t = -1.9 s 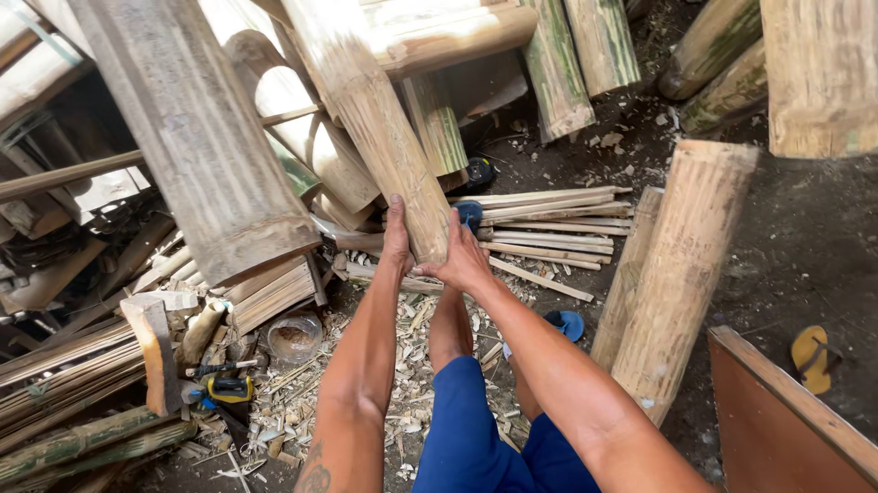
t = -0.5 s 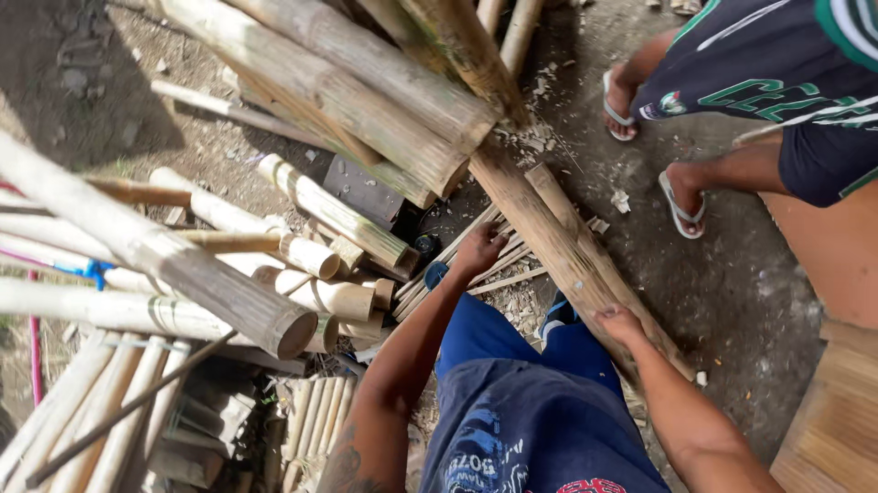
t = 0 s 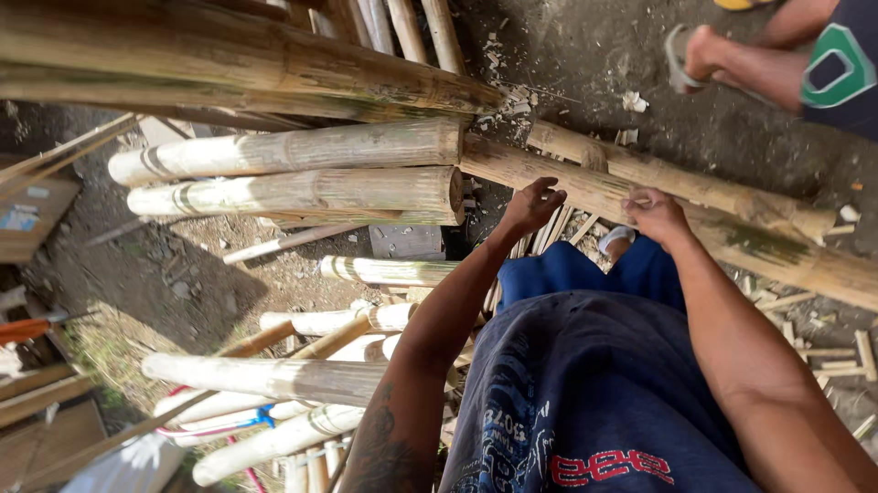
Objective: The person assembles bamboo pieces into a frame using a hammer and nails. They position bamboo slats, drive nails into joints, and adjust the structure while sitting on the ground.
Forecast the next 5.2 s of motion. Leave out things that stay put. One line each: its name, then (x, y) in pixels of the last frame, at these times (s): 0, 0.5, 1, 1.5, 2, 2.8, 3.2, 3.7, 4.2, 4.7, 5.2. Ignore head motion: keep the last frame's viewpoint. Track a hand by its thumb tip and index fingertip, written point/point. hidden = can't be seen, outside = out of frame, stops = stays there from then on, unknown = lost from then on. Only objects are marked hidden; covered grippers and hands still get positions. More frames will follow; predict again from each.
bamboo frame of two thick poles and two rungs: (658, 212) (665, 211) (675, 222) (681, 218) (754, 192) (817, 271) (740, 357) (696, 376) (712, 399) (690, 431) (699, 467)
left hand: (568, 189)/(556, 175) (625, 202)/(618, 188) (653, 212)/(643, 200) (703, 186)/(682, 184) (796, 152)/(747, 169) outside/(844, 245) (830, 365)/(783, 321) (772, 401)/(761, 382) (818, 434)/(773, 397) (791, 455)/(767, 415) outside/(740, 462)
right hand: (624, 205)/(630, 200) (667, 215)/(669, 216) (716, 242)/(709, 247) (764, 245)/(726, 225) (862, 203)/(827, 208) outside/(846, 279) (820, 382)/(774, 355) (758, 419)/(736, 392) (789, 451)/(772, 421) (767, 478)/(741, 433) outside/(740, 484)

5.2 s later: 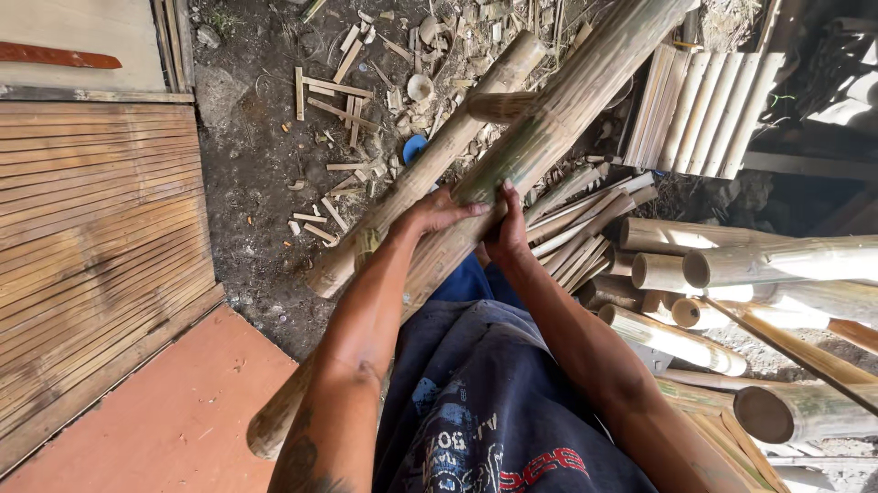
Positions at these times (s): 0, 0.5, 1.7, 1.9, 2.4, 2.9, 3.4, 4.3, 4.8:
bamboo frame of two thick poles and two rungs: (508, 164) (501, 141) outside outside (462, 113) (467, 138) (474, 83) (408, 48) (375, 31)
left hand: (486, 214)/(474, 190) (455, 188)/(450, 177) outside outside (480, 132)/(466, 119) (416, 208)/(423, 151) (432, 174)/(424, 130) (432, 153)/(439, 146) (465, 138)/(467, 132)
right hand: (512, 186)/(486, 179) (477, 154)/(461, 153) outside outside (515, 138)/(496, 90) (450, 179)/(419, 142) (440, 134)/(408, 128) unknown

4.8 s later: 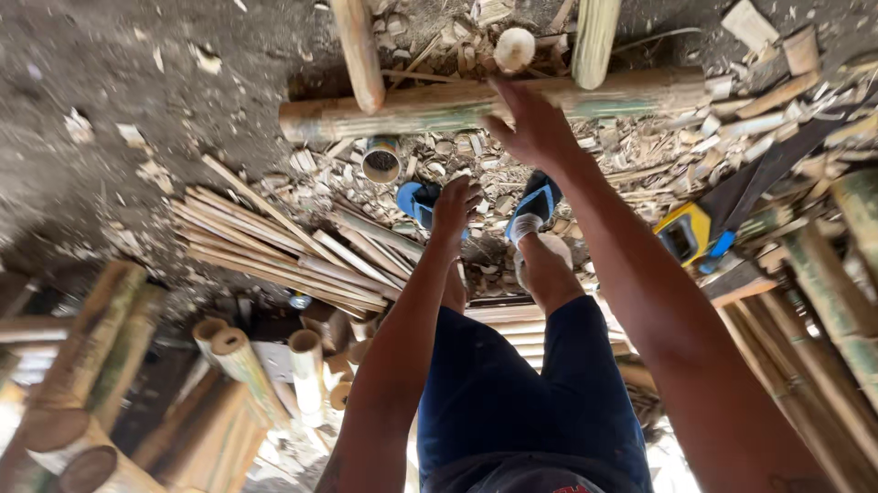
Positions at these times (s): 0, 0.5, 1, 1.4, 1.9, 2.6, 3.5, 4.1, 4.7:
clear plastic tub of nails: (551, 255) (550, 261) (541, 266) (535, 257) (589, 225) (619, 203) (640, 168) (623, 184) (623, 184)
low slatted bamboo stool: (510, 333) (510, 333) (510, 333) (510, 333) (513, 339) (512, 295) (543, 313) hidden hidden
left hand: (462, 185)/(469, 176) (565, 186)/(558, 181) (584, 247)/(586, 235) (564, 244)/(568, 245) (603, 207)/(614, 204) (602, 176)/(610, 173) (649, 122)/(655, 102) (534, 87)/(541, 57) (407, 54)/(415, 43)
right hand: (483, 120)/(500, 77) (573, 263)/(582, 258) (549, 276)/(555, 283) (558, 284)/(564, 290) (502, 300)/(509, 292) (526, 236)/(536, 220) (589, 217)/(590, 215) (557, 113)/(559, 96) (451, 177)/(448, 150)

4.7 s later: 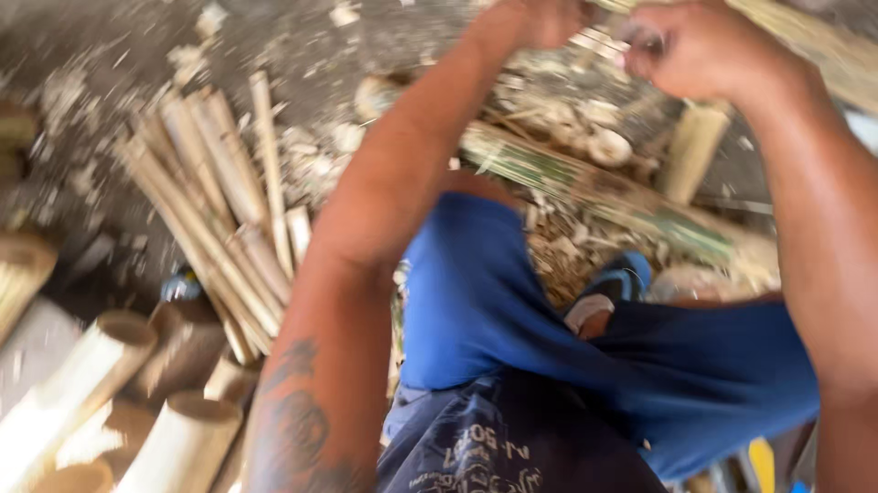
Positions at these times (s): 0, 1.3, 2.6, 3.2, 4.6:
long thin bamboo slat with green skin: (269, 164) (335, 185) (641, 186) (627, 191) (645, 174)
left hand: (584, 19)/(593, 20) (317, 143)/(325, 140) (611, 171)/(627, 162) (632, 184)/(632, 175) (685, 185)/(705, 177)
right hand: (624, 65)/(629, 46) (456, 160)/(454, 156) (747, 209)/(743, 212) (727, 216)/(727, 224) (765, 238)/(773, 240)

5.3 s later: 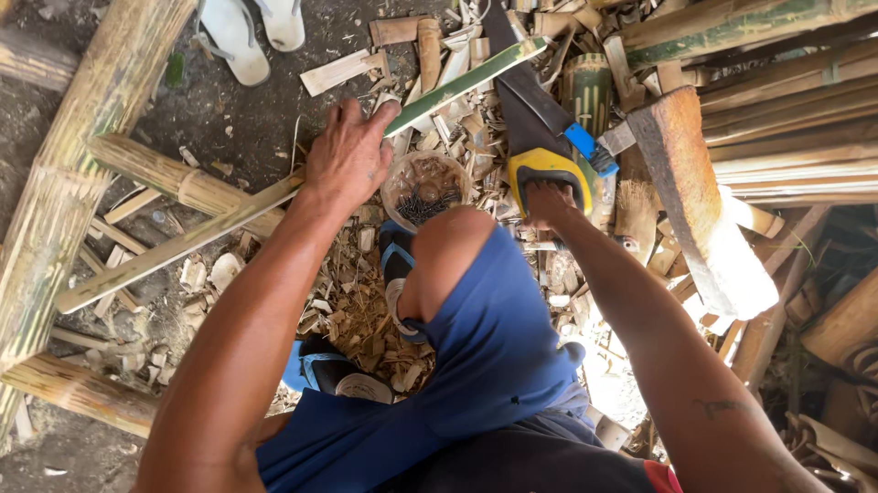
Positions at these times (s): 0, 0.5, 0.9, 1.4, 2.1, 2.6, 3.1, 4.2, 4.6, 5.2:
hand saw with yellow handle: (538, 130) (514, 84) (230, 146) (165, 479) (190, 488) outside outside outside outside outside
long thin bamboo slat with green skin: (309, 175) (91, 294) outside outside outside outside outside outside outside outside
left hand: (382, 146)/(391, 107) (204, 167)/(186, 134) (58, 415)/(38, 420) outside outside outside outside outside stops
right hand: (522, 221)/(531, 187) (518, 146)/(515, 134) (258, 177)/(246, 168) (202, 463)/(196, 450) (222, 474)/(215, 466) (199, 489)/(193, 490) (201, 486)/(194, 482) outside/(191, 491) outside/(193, 489) (196, 489)/(193, 484)

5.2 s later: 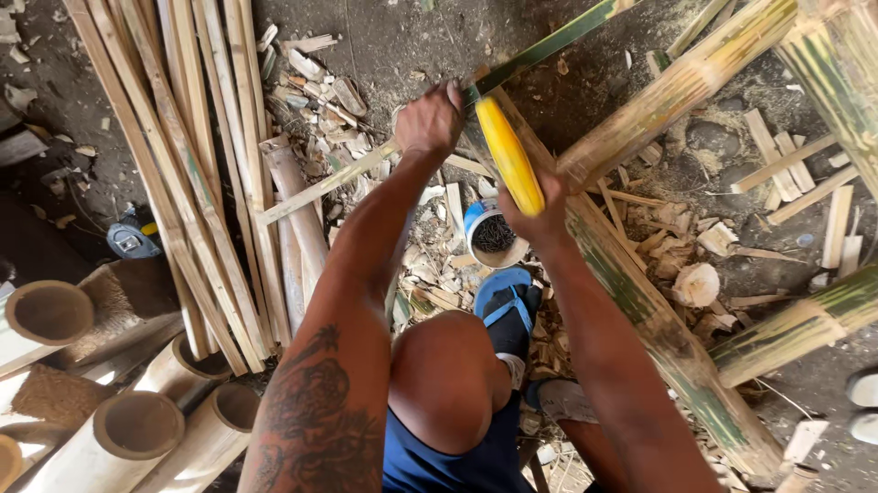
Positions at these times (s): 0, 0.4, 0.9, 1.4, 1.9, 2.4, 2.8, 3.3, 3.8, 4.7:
hand saw with yellow handle: (487, 104) (521, 150) (539, 164) (549, 184) (526, 181) (484, 124) (490, 129) (572, 179) (529, 186) (507, 146)
long thin bamboo slat with green skin: (446, 112) (433, 113) (395, 111) (398, 106) (384, 159) (384, 161) (382, 162) (391, 115) (379, 146) (387, 146)
left hand: (451, 81)/(438, 92) (453, 74)/(443, 111) (426, 118)/(425, 95) (442, 102)/(424, 92) (458, 86)/(448, 93) (458, 94)/(447, 103) (457, 94)/(445, 98) (398, 92)/(391, 82) (359, 145)/(378, 142) (468, 93)/(447, 95)
right hand: (505, 182)/(511, 179) (541, 220)/(544, 220) (559, 233)/(559, 224) (552, 263)/(560, 243) (546, 258)/(549, 243) (510, 201)/(515, 205) (505, 195)/(509, 182) (585, 264)/(588, 241) (542, 263)/(545, 251) (520, 221)/(524, 210)

